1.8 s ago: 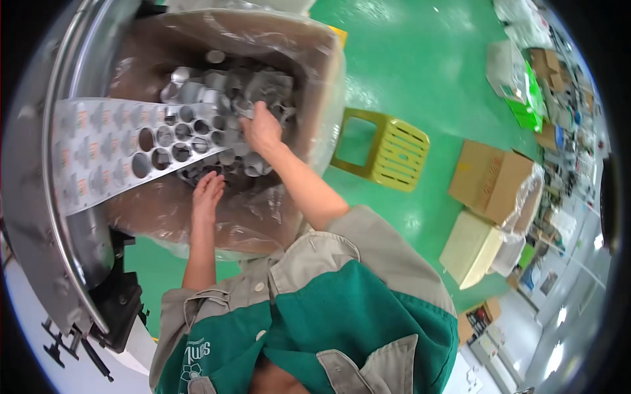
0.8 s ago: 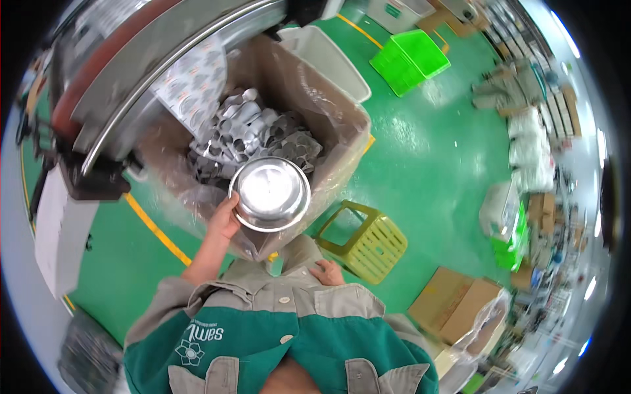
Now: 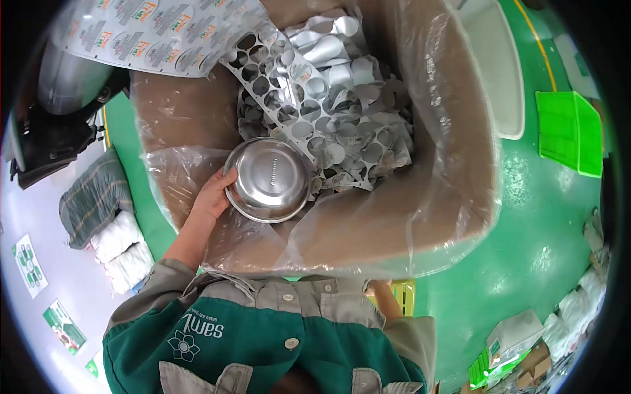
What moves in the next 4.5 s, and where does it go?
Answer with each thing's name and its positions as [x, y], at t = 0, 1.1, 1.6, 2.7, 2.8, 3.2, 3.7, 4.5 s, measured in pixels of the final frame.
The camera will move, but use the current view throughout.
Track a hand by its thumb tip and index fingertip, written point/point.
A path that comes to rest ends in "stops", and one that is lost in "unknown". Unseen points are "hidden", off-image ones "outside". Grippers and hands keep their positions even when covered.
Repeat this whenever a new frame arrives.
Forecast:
stainless steel bowl: [268, 180] [252, 151] [316, 172] [367, 92] [364, 89] [344, 96] [361, 144] [301, 67]
printed foil strip with punched holes: [232, 54] [232, 54] [232, 54] [284, 49] [291, 47] [289, 36] [311, 38] [284, 21]
left hand: [234, 169]/[239, 166] [214, 168]/[225, 154] [261, 208]/[274, 170] [326, 176]/[325, 153] [337, 181]/[338, 151] [285, 106]/[282, 106] [309, 132]/[307, 132] [315, 159]/[313, 155]
right hand: [367, 292]/[378, 273] [425, 244]/[420, 246] [396, 280]/[432, 236] [349, 76]/[371, 48] [351, 76]/[375, 51] [338, 80]/[353, 49] [347, 124]/[361, 100] [327, 56]/[339, 57]

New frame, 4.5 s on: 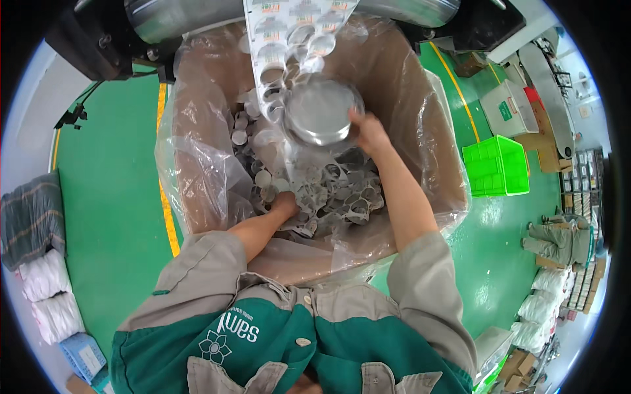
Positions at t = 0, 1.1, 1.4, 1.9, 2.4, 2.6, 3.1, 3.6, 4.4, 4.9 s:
stainless steel bowl: [323, 113] [355, 178] [301, 82] [353, 162] [306, 84] [326, 156] [339, 158] [341, 167] [355, 142] [366, 178]
printed foil strip with punched holes: [288, 79] [304, 115] [305, 159] [297, 110] [306, 159] [296, 97] [304, 104] [305, 102] [295, 116] [282, 98]
left hand: [295, 207]/[291, 204] [291, 229]/[290, 226] [292, 233]/[294, 230] [283, 143]/[260, 125] [293, 169]/[288, 170] [292, 170]/[287, 175] [286, 192]/[284, 193] [288, 211]/[288, 208] [293, 193]/[293, 190] [263, 149]/[258, 147]
right hand: [352, 107]/[350, 111] [347, 160]/[356, 148] [360, 92]/[345, 90] [351, 149]/[368, 139] [360, 92]/[347, 91] [347, 141]/[352, 131] [348, 142]/[354, 138] [348, 145]/[352, 139] [354, 130]/[363, 117] [362, 161]/[364, 152]

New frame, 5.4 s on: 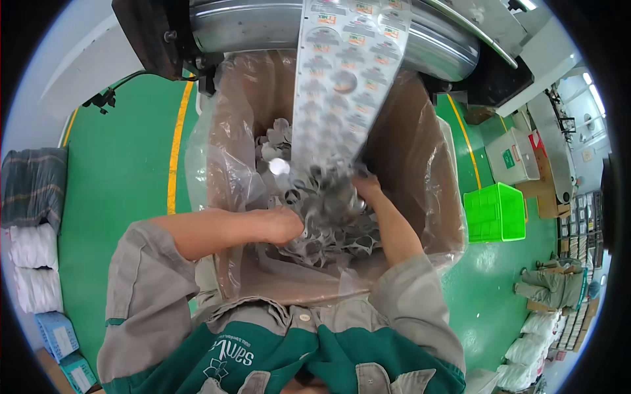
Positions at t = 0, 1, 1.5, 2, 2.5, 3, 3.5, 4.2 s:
stainless steel bowl: [342, 194] [351, 168] [337, 175] [331, 171] [345, 186] [339, 209] [334, 148] [334, 130]
printed foil strip with punched holes: [330, 138] [278, 207] [253, 175] [217, 200] [224, 220] [208, 207] [235, 227] [236, 202]
left hand: [282, 235]/[283, 232] [242, 193]/[247, 163] [189, 168]/[197, 153] [163, 204]/[161, 181] [149, 205]/[153, 191] [90, 214]/[86, 200] [201, 165]/[200, 171] [182, 161]/[188, 176]
right hand: [358, 168]/[363, 167] [397, 147]/[378, 137] [375, 153]/[358, 143] [369, 152]/[357, 140] [348, 176]/[346, 164] [331, 187]/[345, 180] [390, 142]/[366, 123] [372, 140]/[364, 141]

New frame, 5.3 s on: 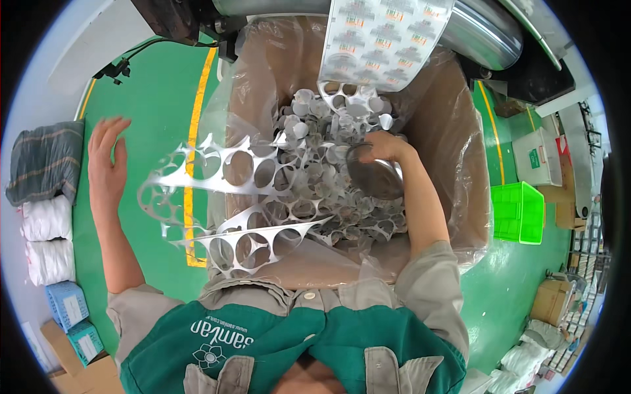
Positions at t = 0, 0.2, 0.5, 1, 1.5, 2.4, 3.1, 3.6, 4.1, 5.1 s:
stainless steel bowl: [376, 170] [352, 134] [371, 173] [348, 149] [310, 149] [374, 161] [367, 172] [372, 177] [362, 161] [367, 189]
printed foil strip with punched holes: [242, 187] [256, 200] [281, 192] [258, 177] [229, 203] [271, 191] [256, 185] [268, 194] [240, 165] [255, 166]
left hand: [135, 145]/[136, 121] [249, 189]/[260, 148] [253, 189]/[267, 169] [174, 134]/[187, 109] [60, 232]/[42, 211] [251, 144]/[266, 135] [211, 164]/[218, 133] [255, 161]/[267, 145] [150, 119]/[159, 104] [156, 124]/[170, 116]
right hand: [364, 157]/[367, 145] [402, 116]/[382, 100] [373, 151]/[387, 145] [362, 136]/[367, 126] [355, 130]/[351, 126] [365, 146]/[373, 131] [355, 158]/[355, 142] [367, 154]/[375, 141] [366, 148]/[375, 137] [351, 176]/[355, 158]

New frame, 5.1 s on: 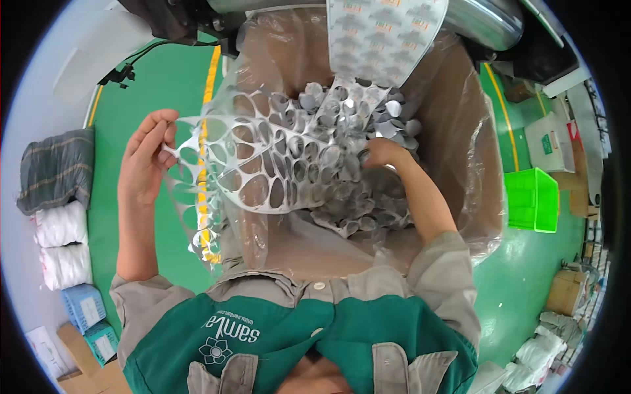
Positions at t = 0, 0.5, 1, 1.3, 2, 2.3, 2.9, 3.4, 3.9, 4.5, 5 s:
stainless steel bowl: [380, 177] [387, 166] [303, 154] [385, 172] [392, 151] [322, 156] [321, 144] [352, 124] [378, 151] [369, 166] [344, 179]
printed foil strip with punched holes: [261, 158] [254, 168] [243, 151] [262, 164] [273, 196] [238, 142] [228, 191] [247, 183] [257, 196] [261, 176] [219, 157]
left hand: [161, 123]/[175, 114] [142, 141]/[143, 127] [227, 141]/[230, 113] [224, 146]/[232, 116] [250, 212]/[251, 188] [220, 118]/[228, 103] [132, 141]/[137, 120] [192, 161]/[181, 118] [260, 202]/[252, 111] [199, 146]/[211, 132] [122, 128]/[128, 103]
right hand: [362, 165]/[366, 147] [384, 143]/[392, 135] [349, 135]/[346, 122] [372, 164]/[373, 146] [379, 141]/[387, 130] [366, 110]/[351, 102] [368, 110]/[354, 112] [405, 108]/[384, 94] [367, 145]/[377, 128] [371, 142]/[381, 140] [362, 149]/[364, 137]

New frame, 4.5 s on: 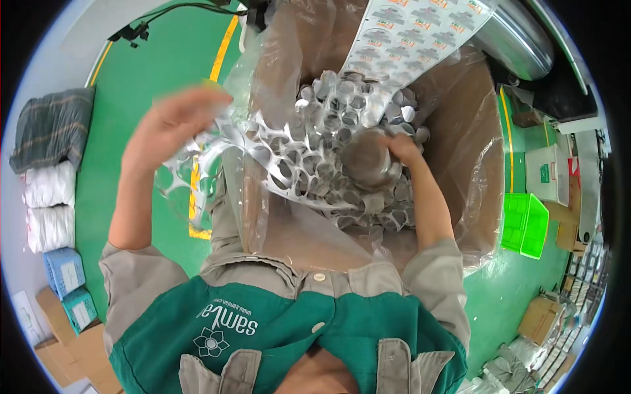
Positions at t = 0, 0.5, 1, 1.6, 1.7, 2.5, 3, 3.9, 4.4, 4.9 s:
stainless steel bowl: [371, 161] [345, 170] [398, 81] [330, 112] [352, 146] [378, 165] [381, 163] [368, 141] [382, 179] [388, 149]
printed foil strip with punched holes: [271, 158] [231, 133] [264, 131] [303, 201] [311, 192] [284, 130] [280, 139] [262, 137] [246, 146] [278, 155]
left hand: [209, 119]/[223, 104] [128, 89]/[139, 63] [202, 134]/[191, 85] [234, 207]/[263, 194] [216, 201]/[243, 181] [203, 97]/[215, 90] [228, 111]/[240, 105] [180, 105]/[191, 93] [99, 120]/[98, 102] [255, 149]/[259, 94]
right hand: [377, 138]/[386, 137] [368, 143]/[370, 131] [427, 98]/[406, 90] [382, 97]/[364, 93] [361, 127]/[369, 122] [377, 158]/[385, 145] [387, 141]/[399, 136] [394, 128]/[383, 116] [372, 177]/[373, 160] [397, 127]/[406, 129]

